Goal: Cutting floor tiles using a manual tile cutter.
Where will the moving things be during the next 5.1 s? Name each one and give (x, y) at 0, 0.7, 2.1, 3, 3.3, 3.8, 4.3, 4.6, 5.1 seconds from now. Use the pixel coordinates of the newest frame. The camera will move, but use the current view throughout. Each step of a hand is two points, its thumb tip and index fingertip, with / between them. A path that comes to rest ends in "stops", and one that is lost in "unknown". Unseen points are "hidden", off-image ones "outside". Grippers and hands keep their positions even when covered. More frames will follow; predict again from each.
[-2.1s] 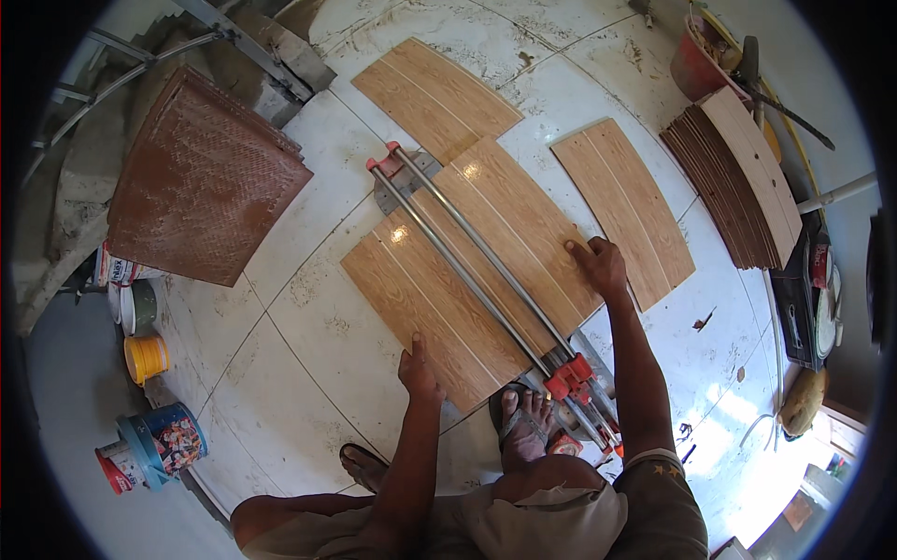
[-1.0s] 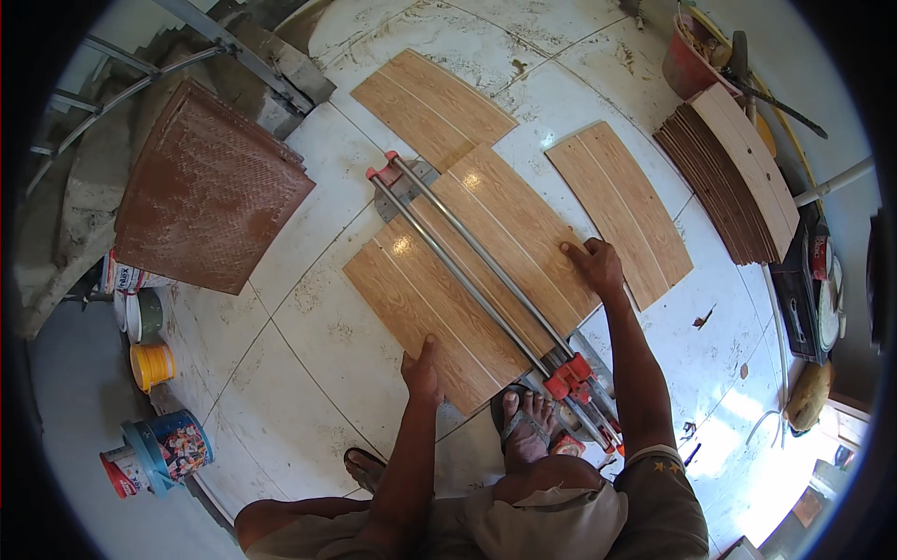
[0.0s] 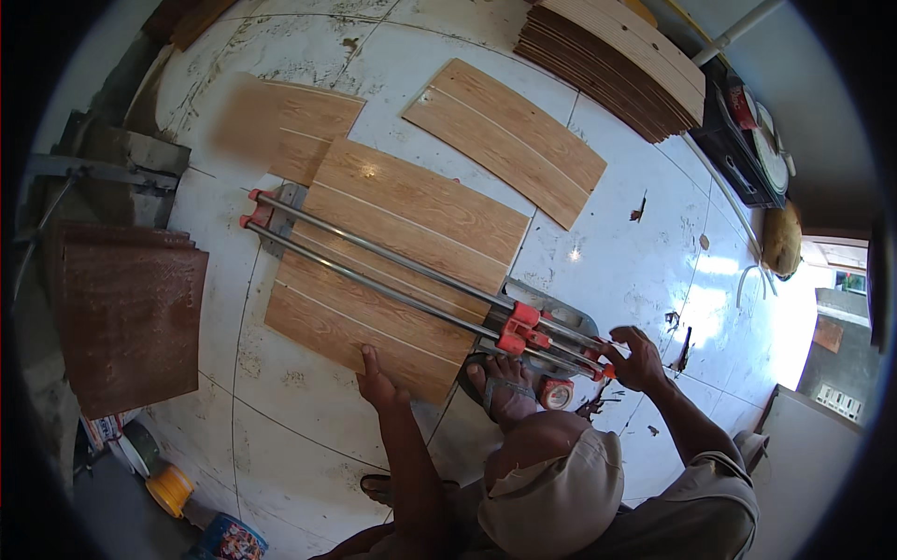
wood-look floor tile: (392, 266) (393, 267) (390, 276) (388, 266) (378, 275) (379, 279) (384, 275) (388, 274) (368, 330)
tile cutter's red slider with handle: (558, 347) (546, 337) (389, 257) (322, 217) (294, 235) (316, 230) (306, 231) (447, 277) (558, 349)
left hand: (364, 349)/(361, 344) (373, 345)/(365, 342) (382, 340)/(378, 337) (380, 333)/(377, 331) (374, 338)/(371, 336) (377, 336)/(373, 333) (376, 334)/(371, 332) (376, 335)/(369, 332) (366, 365)/(360, 357)
right hand: (603, 348)/(613, 334) (601, 362)/(599, 358) (464, 293)/(482, 296) (371, 247)/(392, 241) (327, 265)/(376, 262) (367, 274)/(385, 264) (361, 270)/(393, 256) (515, 338)/(542, 326) (602, 362)/(623, 354)

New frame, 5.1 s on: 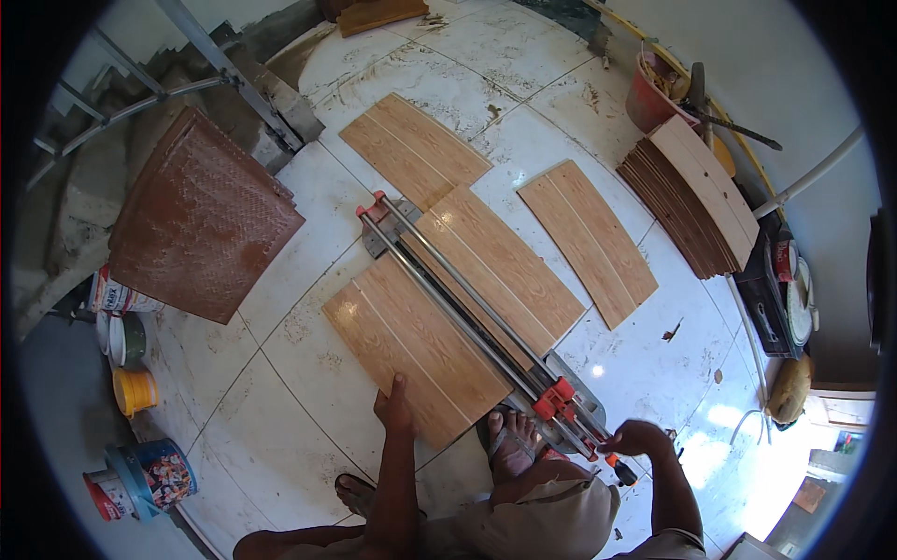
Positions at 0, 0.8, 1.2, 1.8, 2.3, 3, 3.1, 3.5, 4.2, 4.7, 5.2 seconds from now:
wood-look floor tile: (413, 350) (370, 387) (368, 383) (368, 385) (365, 379) (453, 242) (469, 227) (472, 193) (421, 162) (416, 157) (415, 154)
wood-look half tile: (498, 273) (508, 270) (580, 247) (583, 238) (582, 242) (592, 240) stops
left hand: (400, 377)/(394, 370) (347, 418)/(354, 410) (346, 414)/(358, 407) (342, 415)/(356, 408) (339, 409)/(353, 399) (417, 265)/(418, 265) (434, 237)/(431, 240) (446, 196)/(445, 206) (354, 246)/(354, 243) (277, 279)/(281, 276) (169, 248)/(144, 237)
right hand: (599, 449)/(618, 449) (543, 245)/(554, 255) (618, 232)/(624, 251) (620, 229)/(630, 240) (619, 234)/(631, 241) (509, 314)/(504, 298) (520, 287)/(515, 272) (519, 232)/(515, 220) (460, 191)/(461, 207) (459, 197)/(461, 207) (441, 227)/(442, 201)

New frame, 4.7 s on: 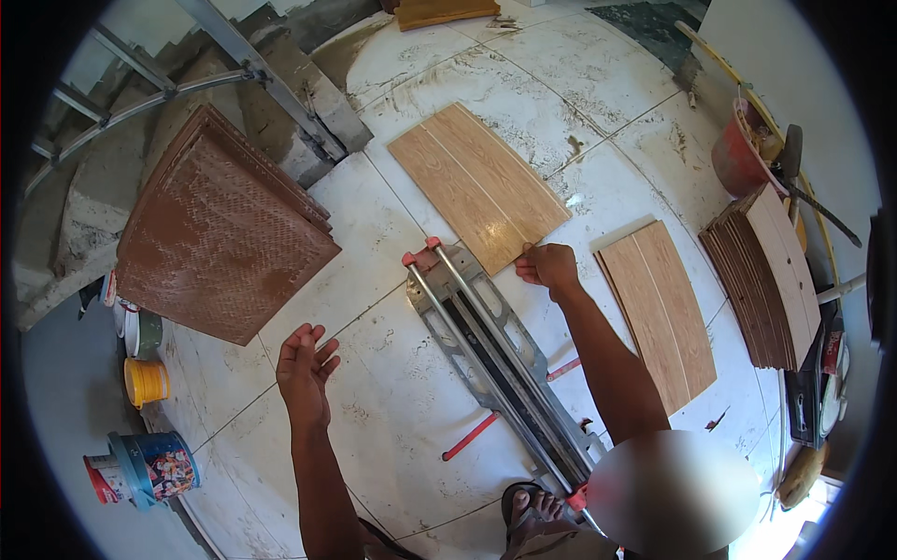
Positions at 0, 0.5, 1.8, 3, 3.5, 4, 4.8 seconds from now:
wood-look floor tile with brown spots: (224, 235) (224, 235) (232, 242) (224, 260) (260, 351) (331, 355) (353, 370)
left hand: (300, 335)/(305, 327) (178, 272)/(150, 257) (159, 243)/(135, 215) (173, 274)/(132, 265) (243, 402)/(216, 392) (267, 403)/(285, 407) (294, 429)/(308, 433)
right hand: (525, 245)/(525, 257) (500, 281)/(505, 250) (531, 227)/(562, 217) (544, 232)/(571, 218) (245, 366)/(268, 344) (359, 395)/(358, 381) (428, 405)/(422, 396)

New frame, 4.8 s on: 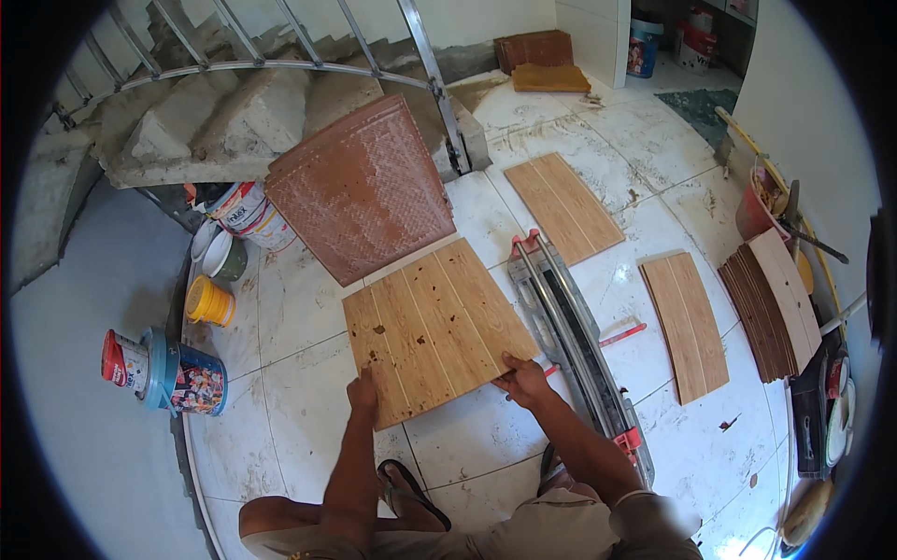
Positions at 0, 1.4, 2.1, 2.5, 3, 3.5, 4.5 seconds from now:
wood-look floor tile with brown spots: (435, 332) (494, 376) (514, 372) (521, 367) (542, 357) (551, 349) (556, 347)
left hand: (368, 364)/(374, 377) (426, 409)/(436, 417) (437, 418)/(447, 427) (448, 412)/(457, 425) (480, 402)/(483, 408) (494, 394)/(498, 396) (499, 391)/(499, 395)
right hand: (503, 353)/(497, 350) (591, 467)/(580, 468) (614, 376)/(615, 377) (610, 378)/(614, 383) (629, 366)/(637, 364) (640, 359)/(648, 364) (642, 358)/(651, 369)

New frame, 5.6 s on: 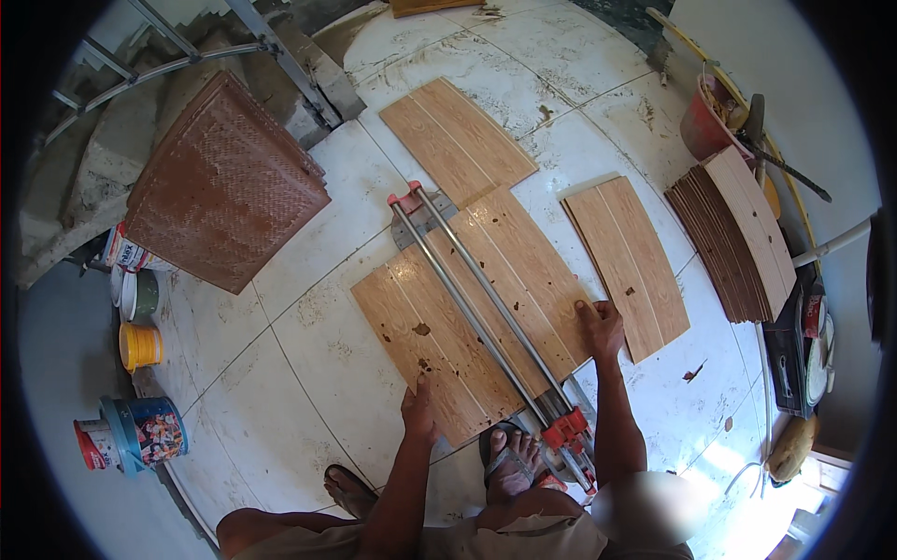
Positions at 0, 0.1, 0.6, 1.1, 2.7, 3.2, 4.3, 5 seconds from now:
right hand: (581, 304)/(594, 312) (581, 304)/(594, 312) (578, 304)/(589, 307) (576, 301)/(587, 306) (573, 289)/(581, 306) (569, 284)/(576, 301) (578, 284)/(589, 285) (611, 496)/(612, 499)

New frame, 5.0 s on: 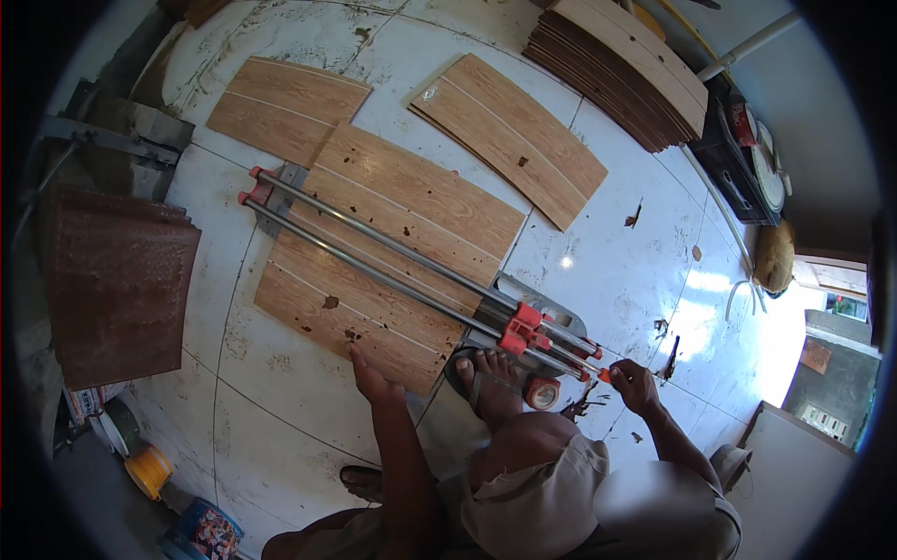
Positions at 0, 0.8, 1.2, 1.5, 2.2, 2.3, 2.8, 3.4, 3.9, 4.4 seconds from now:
tile cutter's red slider with handle: (558, 349) (520, 331) (523, 329) (529, 329) (320, 223) (314, 221) (298, 212) stops
right hand: (610, 371)/(613, 373) (572, 361)/(573, 352) (574, 362)/(576, 354) (573, 363)/(579, 355) (375, 253)/(404, 252) (368, 248)/(397, 248) (346, 233)/(376, 233) (354, 256)/(383, 244) stops

